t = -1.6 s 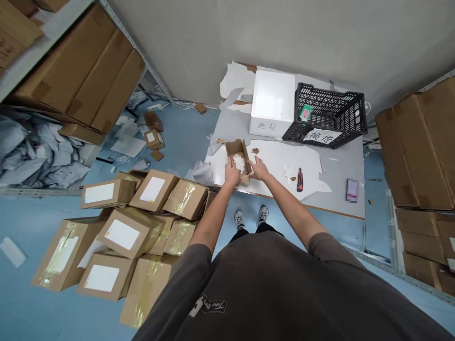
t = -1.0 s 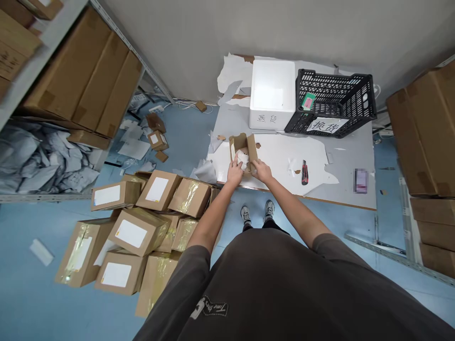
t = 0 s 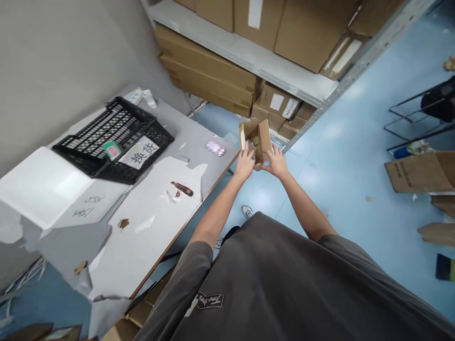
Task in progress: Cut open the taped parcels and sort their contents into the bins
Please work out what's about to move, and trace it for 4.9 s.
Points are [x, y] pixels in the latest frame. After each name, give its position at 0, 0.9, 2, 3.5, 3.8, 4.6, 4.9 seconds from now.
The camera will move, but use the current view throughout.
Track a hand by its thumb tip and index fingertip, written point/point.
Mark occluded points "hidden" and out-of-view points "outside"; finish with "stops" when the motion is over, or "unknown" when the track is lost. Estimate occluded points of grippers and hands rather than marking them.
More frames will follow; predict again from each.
small taped cardboard parcel with white label: outside outside outside [138, 224] [151, 221] [138, 225] [137, 227]
left hand: [253, 166]/[256, 163] [176, 227]/[157, 221] outside [161, 233]/[139, 228] [170, 230]/[151, 227] [152, 237]/[154, 227] [154, 238]/[143, 233]
right hand: [258, 167]/[262, 151] [187, 206]/[164, 193] outside [164, 230]/[135, 229] [172, 227]/[149, 224] unknown

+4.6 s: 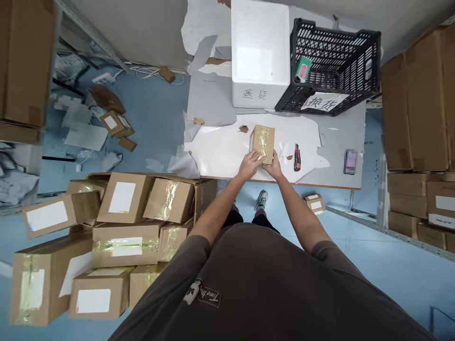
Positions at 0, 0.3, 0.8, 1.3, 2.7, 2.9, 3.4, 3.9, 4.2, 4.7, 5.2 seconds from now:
small taped cardboard parcel with white label: [262, 144] [258, 142] [265, 143] [272, 147] [268, 143] [271, 144] [273, 140] [270, 149] [266, 143] [269, 142] [272, 137]
left hand: [257, 162]/[265, 158] [253, 162]/[253, 150] [256, 159]/[256, 148] [262, 143]/[255, 130] [256, 162]/[257, 150] [259, 151]/[257, 141] [263, 151]/[260, 137] [259, 142]/[254, 129] [257, 157]/[254, 141] [259, 157]/[258, 145] [265, 151]/[258, 135]

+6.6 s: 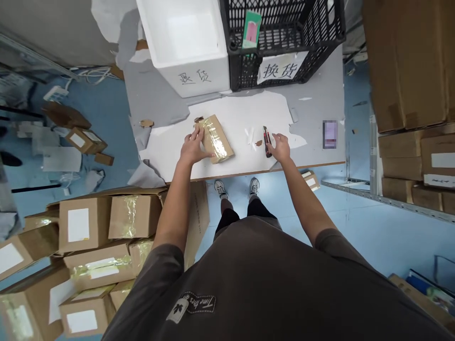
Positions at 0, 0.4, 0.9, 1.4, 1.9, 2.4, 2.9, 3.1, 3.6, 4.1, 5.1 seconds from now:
small taped cardboard parcel with white label: [215, 139] [218, 138] [218, 140] [217, 140] [219, 141] [233, 144] [229, 142] [214, 140] [206, 143] stops
red and black utility knife: [267, 141] [263, 130] [209, 132] [219, 148] [228, 163] [244, 168] [256, 150] [242, 138] [234, 136] [227, 144] [232, 147]
left hand: [217, 156]/[201, 128] [223, 158]/[204, 126] [223, 152]/[209, 127] [218, 152]/[210, 128] [217, 152]/[210, 129] [227, 156]/[231, 139] [227, 158]/[234, 144] [220, 157]/[224, 143] [218, 157]/[218, 143] [211, 158]/[210, 141] [217, 154]/[221, 143]
right hand: [267, 143]/[271, 135] [258, 134]/[263, 129] [213, 132]/[214, 122] unknown

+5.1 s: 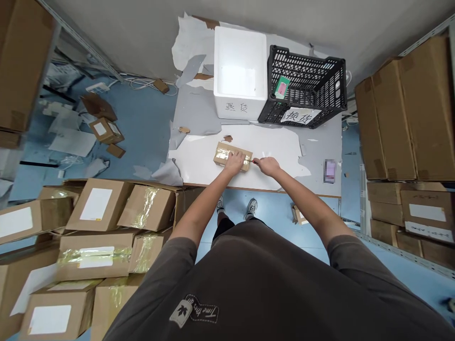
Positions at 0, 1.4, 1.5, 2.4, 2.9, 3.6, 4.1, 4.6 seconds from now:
red and black utility knife: [256, 162] [259, 167] [260, 168] [263, 176] [259, 167] stops
right hand: [256, 164]/[255, 163] [258, 167]/[258, 169] [258, 168]/[258, 171] [255, 170]/[260, 174] [258, 168]/[255, 166] stops

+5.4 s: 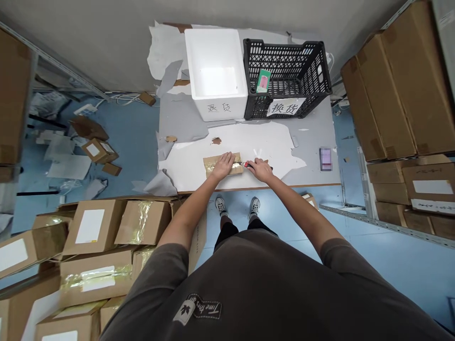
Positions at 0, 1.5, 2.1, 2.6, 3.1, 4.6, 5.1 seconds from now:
small taped cardboard parcel with white label: [223, 166] [227, 165] [224, 164] [216, 162] stops
red and black utility knife: [249, 165] [238, 143] [250, 160] [241, 152] [238, 159] stops
left hand: [229, 164]/[235, 155] [220, 168]/[224, 158] [228, 174]/[231, 164] [226, 172]/[228, 161] [227, 173]/[227, 164] [225, 161]/[222, 150] [224, 159]/[222, 152]
right hand: [247, 167]/[246, 163] [227, 151]/[236, 143] [237, 164]/[249, 161] [232, 151]/[238, 155] [237, 163]/[239, 164] stops

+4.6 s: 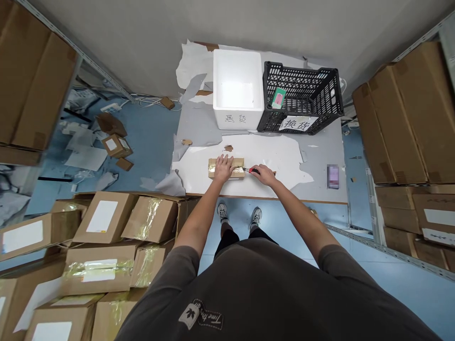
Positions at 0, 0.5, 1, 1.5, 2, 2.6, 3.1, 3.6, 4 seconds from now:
red and black utility knife: [253, 170] [251, 169] [253, 170] [253, 172] [252, 170] [252, 168] [250, 166] [251, 167] [274, 159]
right hand: [251, 172]/[250, 171] [250, 171]/[249, 169] [252, 172]/[250, 171] [250, 172]/[249, 171] [249, 171]/[248, 170] [250, 170]/[249, 169] [250, 169]/[248, 167] [249, 168]/[248, 166] [266, 160]/[265, 161]

